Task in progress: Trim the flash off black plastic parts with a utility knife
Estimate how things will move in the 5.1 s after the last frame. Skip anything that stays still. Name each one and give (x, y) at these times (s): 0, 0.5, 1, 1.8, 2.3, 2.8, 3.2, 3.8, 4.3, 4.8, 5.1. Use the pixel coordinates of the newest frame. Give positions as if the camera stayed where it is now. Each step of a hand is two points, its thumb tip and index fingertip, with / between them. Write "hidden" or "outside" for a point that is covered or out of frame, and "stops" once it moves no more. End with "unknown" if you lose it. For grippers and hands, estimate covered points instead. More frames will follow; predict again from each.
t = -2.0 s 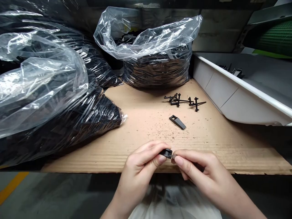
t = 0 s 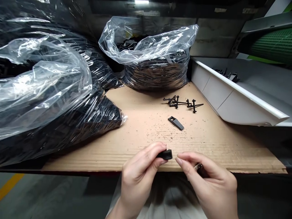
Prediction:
utility knife: (197, 167) (189, 161) (178, 161) (206, 171) (224, 139) (192, 141) (176, 149) (175, 149) (180, 143) (194, 151) (192, 150)
black plastic hooked clip: (166, 155) (165, 149) (164, 151) (160, 147) hidden hidden hidden hidden hidden hidden hidden
flat tapered black plastic lever: (176, 123) (176, 123) (176, 123) (176, 123) (178, 121) (172, 134) (167, 148) (168, 148) (168, 148) (168, 154) (170, 161)
left hand: (160, 159)/(168, 148) (163, 155)/(166, 143) (161, 149)/(169, 148) (166, 156)/(163, 139) unknown
right hand: (181, 160)/(178, 161) (184, 166)/(175, 153) (180, 168)/(169, 155) (190, 168)/(182, 151) (180, 122)/(181, 127) (178, 156)/(182, 138) (181, 151)/(178, 162) (181, 150)/(181, 164) (184, 146)/(179, 152) (177, 153)/(179, 165) (197, 158)/(185, 144)

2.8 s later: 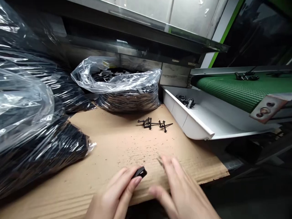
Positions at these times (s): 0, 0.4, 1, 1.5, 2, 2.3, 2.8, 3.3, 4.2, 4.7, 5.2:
utility knife: (162, 163) (149, 174) (147, 175) (152, 167) (161, 174) (160, 173) (152, 199) (152, 191) (152, 178) (155, 171) (153, 189)
flat tapered black plastic lever: (144, 158) (138, 174) (138, 173) (137, 175) (136, 182) (138, 189) (137, 192) (138, 195) (143, 175) (145, 177) (140, 183)
right hand: (148, 183)/(154, 162) (153, 176)/(151, 189) (153, 175)/(154, 191) (156, 169)/(152, 177) (146, 179)/(149, 193) (164, 180)/(155, 168) (165, 198)/(155, 194) (165, 195)/(162, 205) (158, 185)/(151, 181) (159, 174)/(154, 176) (159, 194)/(152, 202)

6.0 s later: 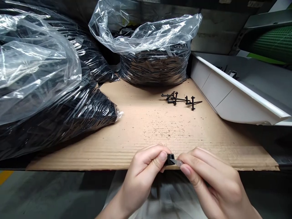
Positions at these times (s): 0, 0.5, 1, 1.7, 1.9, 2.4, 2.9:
utility knife: (178, 163) (184, 149) (183, 147) (182, 164) (179, 162) (185, 147) (185, 159)
flat tapered black plastic lever: (169, 159) (171, 162) (172, 163) (167, 155) (166, 154) (167, 156) (167, 152)
left hand: (167, 151)/(171, 168) (169, 156)/(174, 170) (168, 156)/(174, 169) (169, 154)/(173, 157) (169, 155)/(173, 156) (169, 156)/(173, 158) (163, 149)/(176, 151)
right hand: (186, 168)/(180, 175) (189, 156)/(185, 162) (188, 170)/(178, 163) (187, 172)/(177, 166) (184, 172)/(175, 164) (187, 158)/(183, 151) (192, 163)/(183, 166)

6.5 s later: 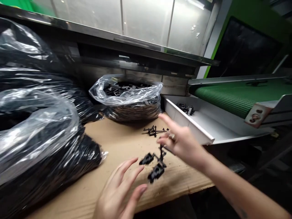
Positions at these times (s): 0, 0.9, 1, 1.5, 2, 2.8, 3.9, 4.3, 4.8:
utility knife: (172, 137) (180, 129) (178, 135) (167, 184) (175, 168) (161, 218) (165, 181) (166, 190) (171, 186)
black plastic sprue runner: (161, 155) (159, 132) stops
black plastic hooked clip: (156, 173) (149, 180) (151, 179) (158, 180) (158, 184) (159, 181) (156, 184) (158, 188) (160, 190)
black plastic hooked clip: (146, 160) (141, 172) stops
left hand: (140, 187)/(142, 170) (149, 185)/(153, 176) (152, 186)/(155, 175) (157, 186)/(160, 174) (158, 192)/(162, 178) (157, 186)/(161, 173) (157, 187)/(162, 178) (156, 190)/(164, 181) (152, 197)/(161, 182)
right hand: (161, 138)/(159, 114) (170, 129)/(172, 120) (169, 145)/(171, 130) (173, 187)/(165, 187) (179, 174)/(174, 173) (168, 202)/outside (172, 187)/(164, 183) (166, 192)/(174, 212) (174, 191)/(173, 206)

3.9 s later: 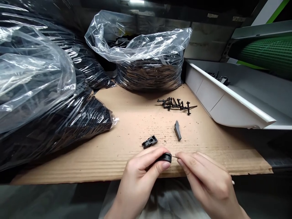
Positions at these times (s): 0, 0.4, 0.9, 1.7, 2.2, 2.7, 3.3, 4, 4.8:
utility knife: (176, 158) (177, 167) (184, 164) (188, 169) (191, 172) (190, 165) (175, 165) (188, 168) hidden
black plastic hooked clip: (165, 158) (167, 164) (170, 165) (169, 168) (172, 170) (168, 167) (165, 160) (167, 161) hidden
left hand: (166, 161)/(173, 154) (165, 164)/(176, 159) (159, 168)/(172, 159) (166, 168)/(173, 162) (175, 178)/(169, 151) (171, 175)/(168, 154) (168, 167)/(170, 153) (170, 167)/(172, 155) unknown
right hand: (184, 165)/(175, 159) (177, 170)/(184, 191) (187, 170)/(184, 184) (179, 186)/(180, 210) (175, 176)/(167, 164) (189, 174)/(179, 161) (179, 175)/(172, 165) (175, 163)/(174, 164) (157, 148)/(152, 141)

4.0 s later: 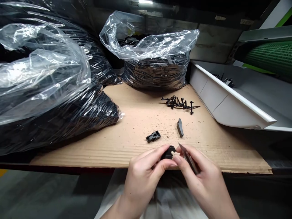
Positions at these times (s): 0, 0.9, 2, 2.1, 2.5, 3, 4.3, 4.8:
utility knife: (189, 159) hidden (171, 152) (170, 152) (173, 151) (174, 155) hidden hidden
black plastic hooked clip: (153, 136) (152, 138) (162, 146) (162, 146) (161, 146) (163, 150) hidden hidden
right hand: (177, 155)/(176, 155) (160, 142)/(155, 135) (176, 158)/(166, 151) (175, 157)/(165, 153) (179, 155)/(171, 152) (179, 164)/(170, 157) unknown

